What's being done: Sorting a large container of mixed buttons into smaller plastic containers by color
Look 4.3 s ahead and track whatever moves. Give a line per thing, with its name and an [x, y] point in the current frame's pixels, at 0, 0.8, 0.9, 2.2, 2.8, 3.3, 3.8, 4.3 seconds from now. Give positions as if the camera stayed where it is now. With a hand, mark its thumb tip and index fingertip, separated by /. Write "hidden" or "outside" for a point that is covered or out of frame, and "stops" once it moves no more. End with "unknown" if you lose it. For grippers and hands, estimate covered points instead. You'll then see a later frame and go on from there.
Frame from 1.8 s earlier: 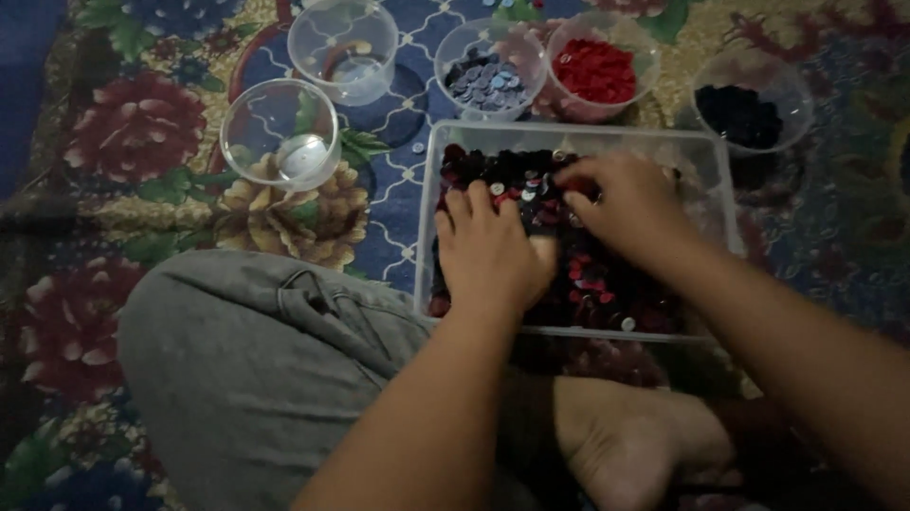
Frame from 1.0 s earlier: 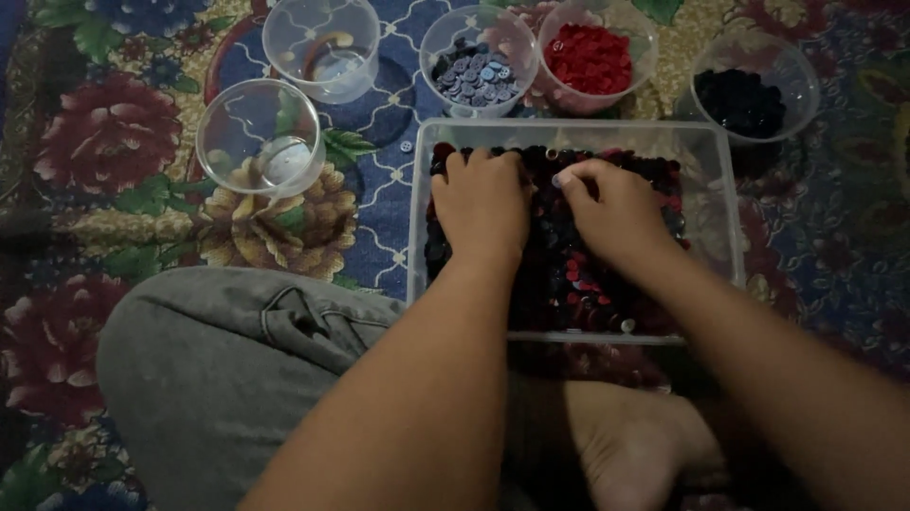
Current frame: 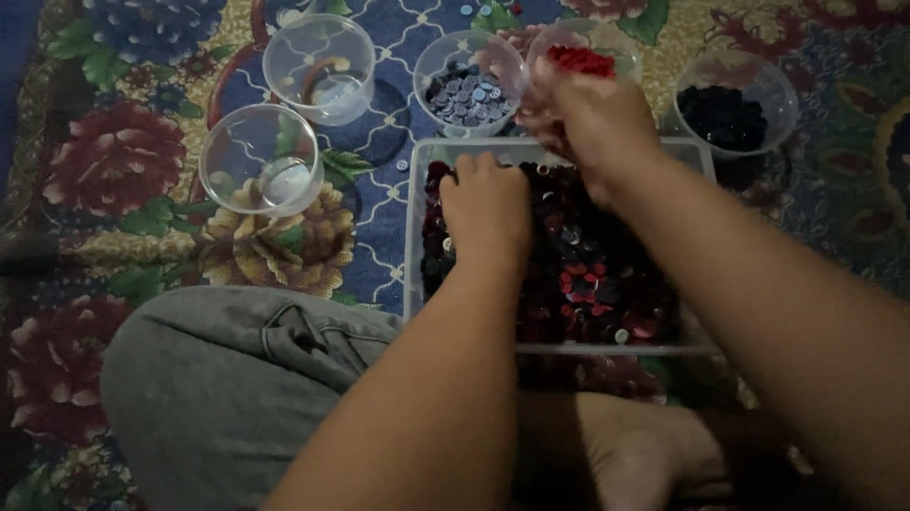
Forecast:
left hand: [506, 189]/[503, 189] [488, 162]/[477, 170] [475, 121]/[468, 130] [501, 221]/[445, 202] [534, 281]/[503, 265] [477, 230]/[434, 192] [461, 199]/[446, 189] [457, 200]/[460, 212]
right hand: [545, 72]/[531, 96] [549, 235]/[530, 220] [556, 256]/[534, 244] [595, 227]/[587, 213] [483, 203]/[441, 190] [542, 209]/[515, 219] [477, 199]/[471, 194] [496, 221]/[487, 215]

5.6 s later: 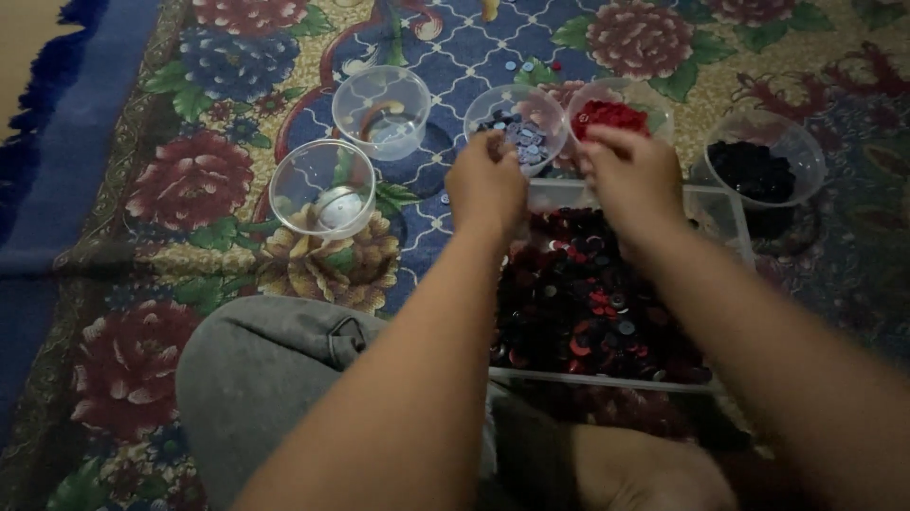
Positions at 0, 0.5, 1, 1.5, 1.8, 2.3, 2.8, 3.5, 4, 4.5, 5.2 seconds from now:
small blue-gray button: hidden hidden hidden [577, 246] [603, 242] [587, 250] [602, 225] hidden hidden hidden hidden
small blue-gray button: hidden hidden hidden hidden hidden hidden hidden [542, 242] [527, 230] hidden hidden
left hand: [511, 157]/[501, 143] [554, 300]/[527, 257] [537, 261]/[522, 237] [524, 266]/[528, 262] [528, 267]/[533, 263] [533, 269]/[534, 262] [532, 262]/[538, 251] [539, 247]/[541, 242] [519, 234]/[516, 241] [569, 212]/[559, 207] [573, 282]/[562, 268]
right hand: [584, 146]/[585, 134] [567, 291]/[558, 249] [605, 246]/[596, 234] [597, 249]/[595, 243] [621, 251]/[613, 247] [599, 256]/[600, 247] [611, 224]/[615, 211] [597, 156]/[604, 147] [658, 229]/[655, 220] [649, 287]/[609, 280] [653, 255]/[669, 254]

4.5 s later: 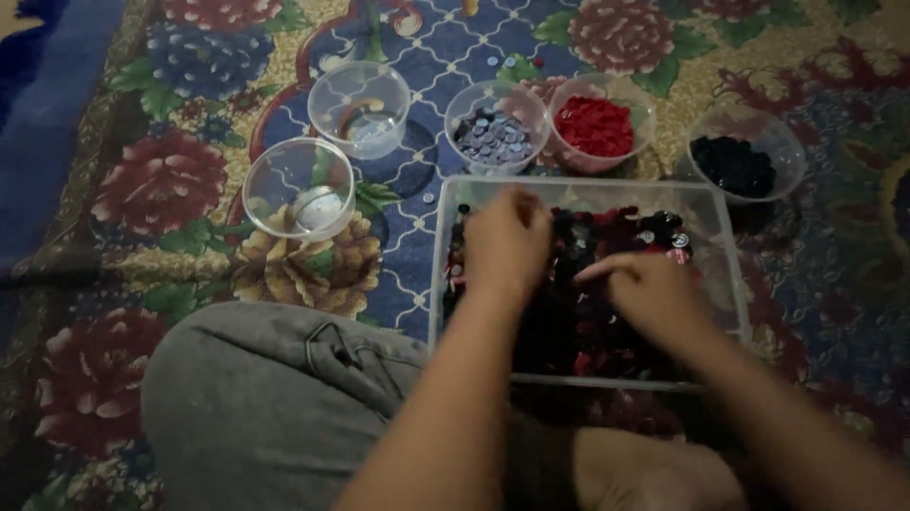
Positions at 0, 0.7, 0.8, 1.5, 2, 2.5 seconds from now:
left hand: [543, 213]/[534, 208] [551, 283]/[540, 269] [550, 280]/[541, 269] [566, 237]/[565, 229] [514, 194]/[515, 205] [548, 291]/[518, 248]
right hand: [626, 285]/[586, 279] [630, 252]/[645, 250] [628, 253]/[638, 248] [572, 240]/[570, 226] [593, 254]/[586, 241] [561, 284]/[547, 244]

